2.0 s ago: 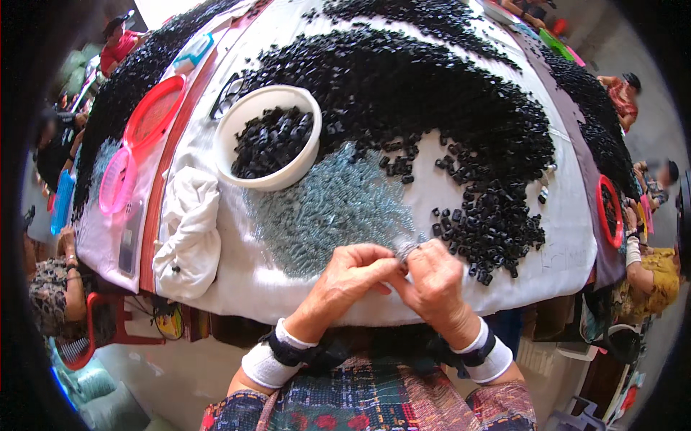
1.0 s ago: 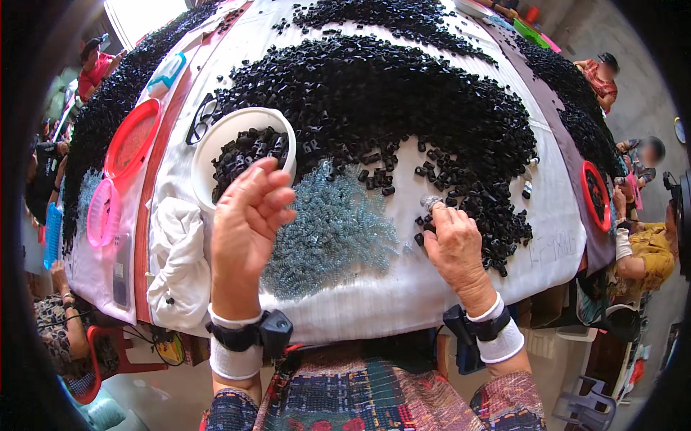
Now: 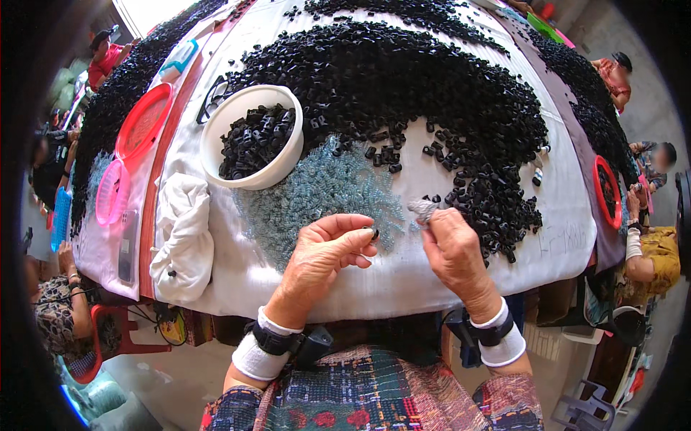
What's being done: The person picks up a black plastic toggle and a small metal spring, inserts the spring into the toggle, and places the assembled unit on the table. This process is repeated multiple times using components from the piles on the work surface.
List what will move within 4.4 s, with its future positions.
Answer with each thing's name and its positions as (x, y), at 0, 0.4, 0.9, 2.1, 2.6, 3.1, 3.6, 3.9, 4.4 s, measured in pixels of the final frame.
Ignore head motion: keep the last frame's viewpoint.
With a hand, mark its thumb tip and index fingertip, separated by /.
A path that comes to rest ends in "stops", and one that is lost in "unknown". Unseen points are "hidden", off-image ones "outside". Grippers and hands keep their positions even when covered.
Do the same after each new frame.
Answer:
black plastic toggle: (375, 232) (374, 235) (376, 237) hidden (371, 230) (376, 239) (383, 239) stops
left hand: (363, 229)/(367, 224) (366, 236)/(368, 230) (378, 240)/(380, 230) (366, 227)/(367, 215) (370, 234)/(378, 231) (377, 246)/(378, 237) (381, 249)/(381, 232) (383, 249)/(385, 236) (385, 249)/(387, 236)
right hand: (428, 233)/(425, 220) (419, 231)/(416, 217) (416, 243)/(418, 224) (407, 233)/(411, 218) (404, 237)/(407, 214) (399, 241)/(400, 225) (398, 248)/(398, 236) (402, 245)/(399, 228) (399, 237)/(396, 218)

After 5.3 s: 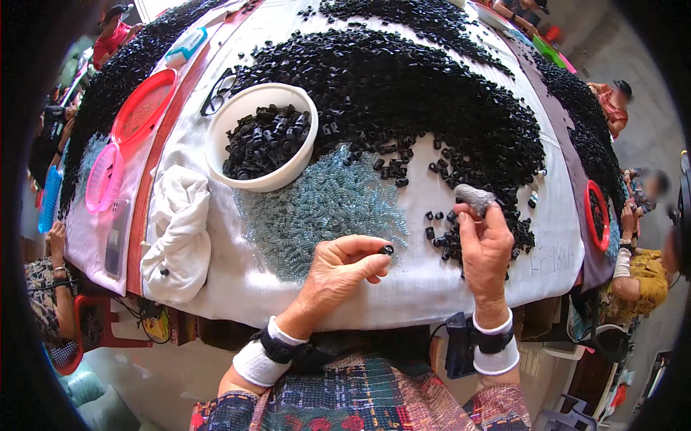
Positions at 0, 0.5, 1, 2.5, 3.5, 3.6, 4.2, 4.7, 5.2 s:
black plastic toggle: (387, 250) (388, 252) (385, 249) (396, 249) (404, 253) (404, 252) (409, 252) (402, 251) (397, 248)
left hand: (387, 260)/(391, 248) (387, 260)/(390, 250) (385, 260)/(387, 247) (394, 253)/(394, 248) (397, 254)/(398, 253) (398, 253)/(400, 252) (398, 251)/(395, 253) (393, 250)/(390, 251) (393, 243)/(396, 251)
right hand: (465, 213)/(464, 200) (436, 215)/(435, 207) (435, 213)/(431, 197) (409, 251)/(413, 237) (388, 268)/(408, 253) (390, 266)/(409, 253) (392, 262)/(408, 254) (388, 260)/(403, 252) (390, 260)/(412, 246)

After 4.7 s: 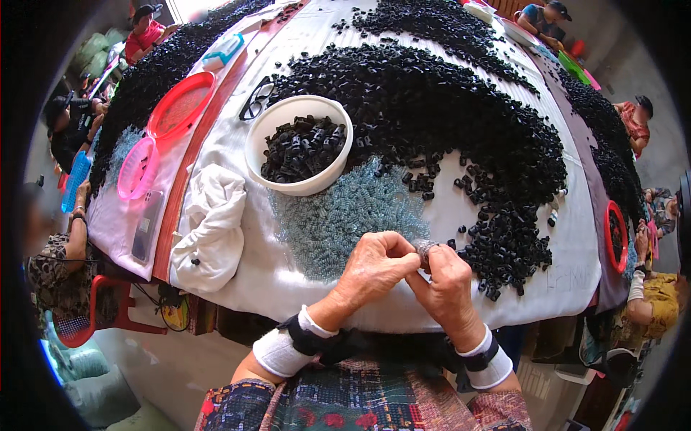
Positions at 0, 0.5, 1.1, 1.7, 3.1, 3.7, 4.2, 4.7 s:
black plastic toggle: (422, 260) (418, 256) (428, 273) (303, 138) hidden hidden hidden hidden
black plastic toggle: hidden hidden hidden hidden hidden hidden (468, 231) (450, 243)
left hand: (414, 258)/(411, 259) (415, 251)/(417, 259) (423, 276)/(424, 280) (294, 147)/(315, 148) (388, 245)/(395, 245) (395, 252)/(402, 255) (399, 251)/(404, 252) (399, 257)/(403, 256)
right hand: (409, 268)/(424, 261) (411, 268)/(432, 255) (420, 279)/(430, 271) (470, 233)/(471, 220) (442, 255)/(445, 246) (473, 234)/(475, 220) (467, 238)/(473, 216) (449, 253)/(452, 235)

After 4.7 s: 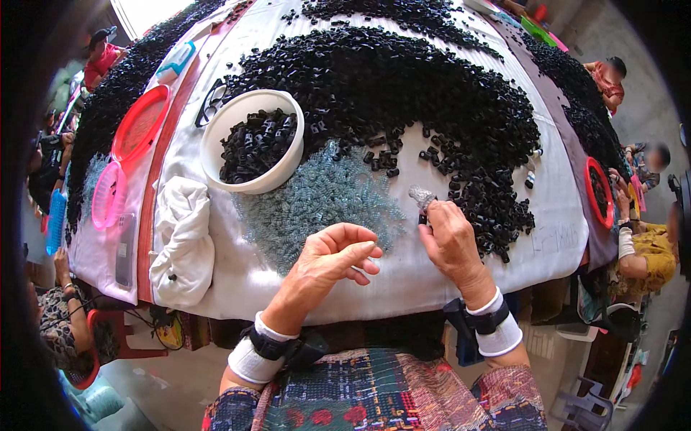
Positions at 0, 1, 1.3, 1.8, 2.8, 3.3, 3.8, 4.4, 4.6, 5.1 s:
black plastic toggle: (423, 219) (359, 235) (373, 241) (386, 243) (382, 238) (378, 238) (378, 242) (371, 242) (372, 244) (378, 244)
left hand: (369, 241)/(374, 239) (354, 241)/(356, 231) (370, 248)/(373, 237) (385, 255)/(382, 238) (378, 246)/(381, 234) (372, 246)/(375, 236) (373, 248)/(376, 240) (366, 249)/(368, 240) (367, 251)/(369, 241) (374, 250)/(375, 242)
right hand: (425, 228)/(424, 209) (403, 239)/(399, 227) (403, 242)/(398, 222) (401, 241)/(401, 219) (401, 241)/(403, 217) (455, 208)/(456, 199) (474, 194)/(472, 184) (422, 231)/(420, 221) (416, 235)/(415, 225) (428, 237)/(430, 227)

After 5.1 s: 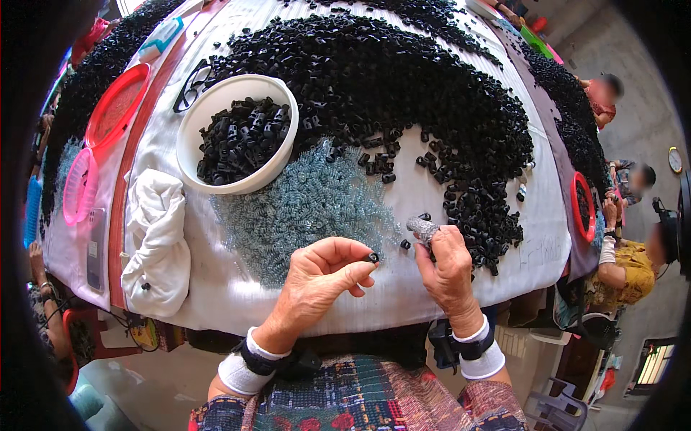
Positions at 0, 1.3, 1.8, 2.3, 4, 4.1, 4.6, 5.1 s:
black plastic toggle plunger: hidden (410, 233) (410, 232) (396, 248) hidden hidden hidden hidden
right hand: (419, 248)/(422, 238) (414, 240)/(414, 226) (411, 240)/(412, 225) (400, 253)/(398, 235) (364, 275)/(382, 250) (364, 275)/(383, 262) (367, 274)/(386, 266) (369, 269)/(384, 258)

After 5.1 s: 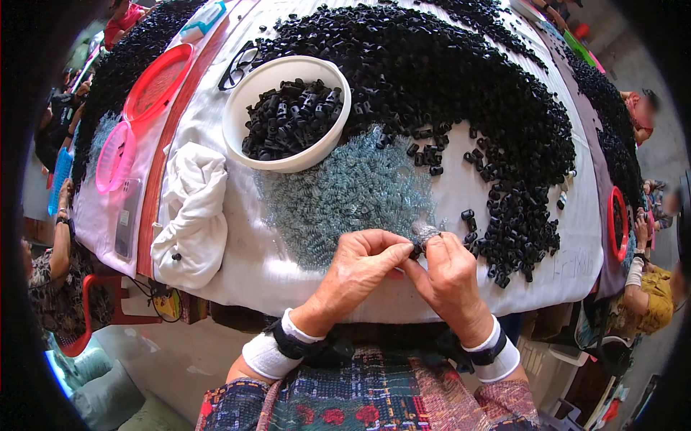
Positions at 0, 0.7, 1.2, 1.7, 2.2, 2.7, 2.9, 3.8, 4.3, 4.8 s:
black plastic toggle: (416, 249) (422, 246) (420, 244) (419, 252) (427, 253) (329, 137) hidden hidden hidden hidden
black plastic toggle: hidden hidden hidden hidden hidden hidden (464, 215) (395, 240) (396, 245) (410, 266)
left hand: (408, 246)/(412, 249) (414, 241)/(417, 244) (413, 240)/(417, 243) (414, 246)/(417, 248) (417, 251)/(420, 254) (316, 140)/(343, 149) (282, 111)/(313, 114) (394, 246)/(396, 236) (392, 253)/(396, 242) (409, 272)/(410, 265)
right hand: (408, 260)/(426, 250) (404, 256)/(426, 251) (406, 255)/(426, 253) (408, 259)/(425, 255) (417, 258)/(433, 254) (484, 223)/(492, 205) (464, 223)/(475, 203) (446, 174)/(447, 148) (460, 195)/(459, 174) (447, 217)/(443, 197)

